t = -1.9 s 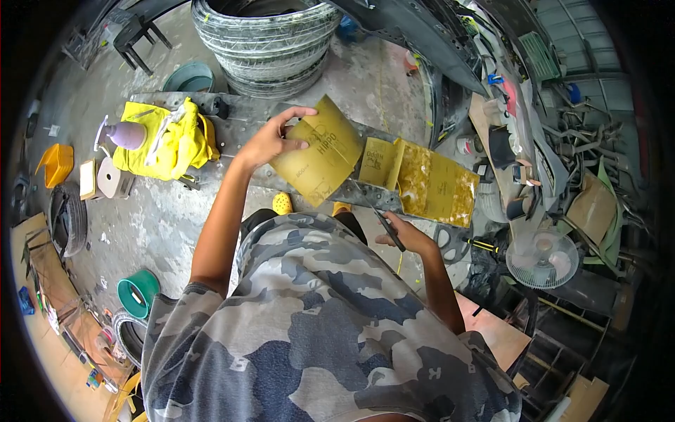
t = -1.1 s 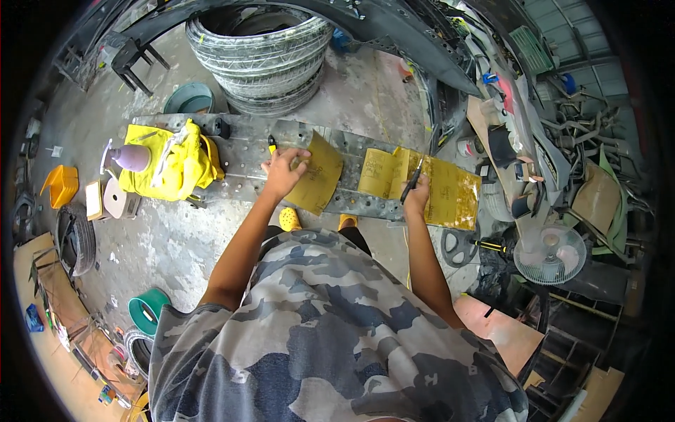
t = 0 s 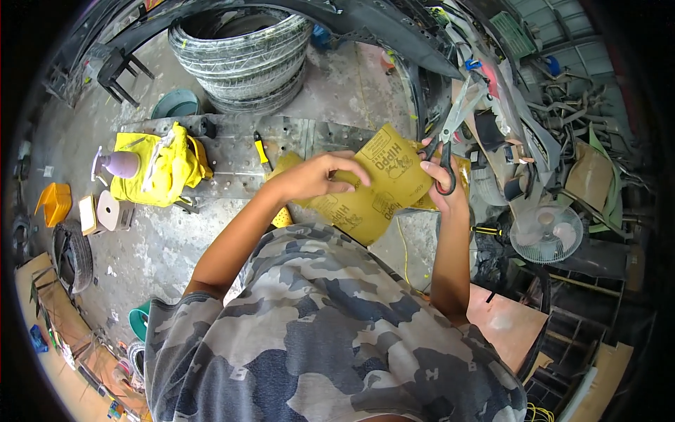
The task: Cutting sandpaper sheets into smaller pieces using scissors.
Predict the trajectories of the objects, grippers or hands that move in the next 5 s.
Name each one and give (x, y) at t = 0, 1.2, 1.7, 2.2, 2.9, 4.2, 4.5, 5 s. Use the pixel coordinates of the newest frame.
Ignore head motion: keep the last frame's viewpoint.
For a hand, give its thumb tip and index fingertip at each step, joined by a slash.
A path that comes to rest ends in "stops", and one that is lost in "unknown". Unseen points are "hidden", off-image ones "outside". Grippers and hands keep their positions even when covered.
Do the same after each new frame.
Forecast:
black-handled scissors: (444, 146) (379, 214) (381, 218) (381, 219) (380, 210) (383, 201) stops
yellow Hippo sandpaper half sheet: (369, 185) (321, 170) (325, 174) (325, 175) (327, 168) (330, 164) (337, 174) (337, 172)
left hand: (351, 191)/(366, 173) (309, 175)/(328, 135) (314, 177)/(332, 140) (315, 177)/(335, 143) (315, 174)/(336, 139) (318, 169)/(340, 131) (326, 182)/(352, 138) (329, 181)/(353, 135)
right hand: (425, 163)/(426, 142) (388, 250)/(373, 218) (387, 254)/(375, 221) (388, 249)/(379, 222) (392, 229)/(381, 219) (393, 230)/(393, 215) (390, 222)/(381, 213) (386, 216)/(376, 209)

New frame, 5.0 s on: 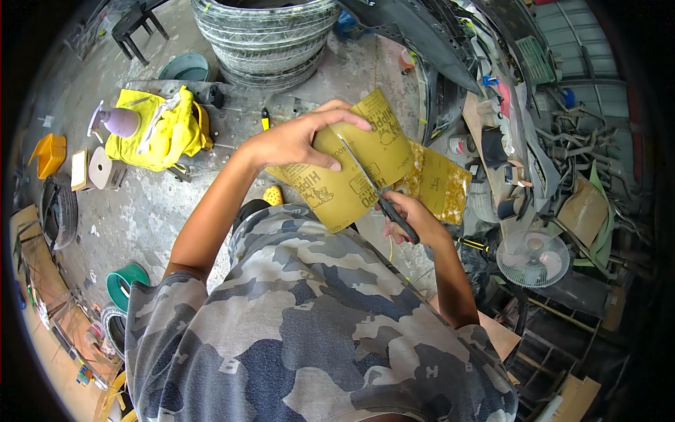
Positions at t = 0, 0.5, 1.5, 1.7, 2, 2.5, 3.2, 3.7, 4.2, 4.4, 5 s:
black-handled scissors: (381, 197) (381, 193) (382, 192) (383, 193) (382, 191) (379, 188) (380, 188) (404, 214) (428, 169) (418, 166) (348, 176)
yellow Hippo sandpaper half sheet: (346, 165) (345, 166) (344, 167) (344, 167) (349, 166) (350, 170) (349, 170) (315, 166) (333, 171) (314, 160) hidden
small yellow sandpaper piece: hidden hidden hidden hidden hidden hidden hidden (361, 121) (387, 144) (368, 162) (311, 176)
right hand: (385, 216)/(375, 207) (383, 221)/(378, 203) (385, 225)/(380, 205) (385, 221)/(378, 205) (384, 220)/(379, 205) (379, 220)/(374, 198) (375, 218)/(373, 199) (397, 234)/(396, 209) (415, 163)/(412, 148) (400, 171)/(397, 156) (336, 181)/(349, 168)

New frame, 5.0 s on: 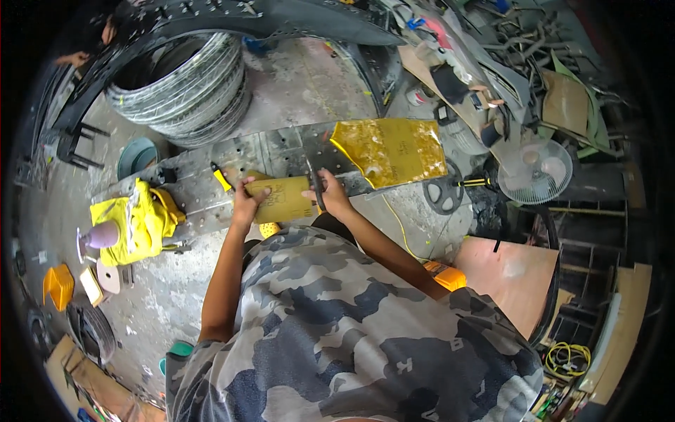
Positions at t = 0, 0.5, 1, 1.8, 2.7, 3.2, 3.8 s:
black-handled scissors: (315, 183) (389, 186) (405, 143) (395, 137) (392, 125) (379, 127) (462, 89)
small yellow sandpaper piece: (282, 199) (265, 196) (252, 202) (251, 210) (355, 176) (369, 165) (369, 189)
large yellow sandpaper sheet: (401, 151) (401, 151) (401, 151) (401, 151) (396, 146) (389, 140) (472, 98)
left hand: (266, 187)/(254, 179) (253, 190)/(236, 179) (238, 197)/(218, 182) (240, 202)/(229, 189) (339, 170)/(339, 165) (363, 158)/(358, 156) (365, 189)/(355, 185)
right hand: (306, 193)/(313, 174) (379, 199)/(391, 186) (398, 156)/(416, 147) (396, 152)/(408, 140) (395, 133)/(398, 127) (384, 140)/(386, 131) (463, 102)/(465, 93)

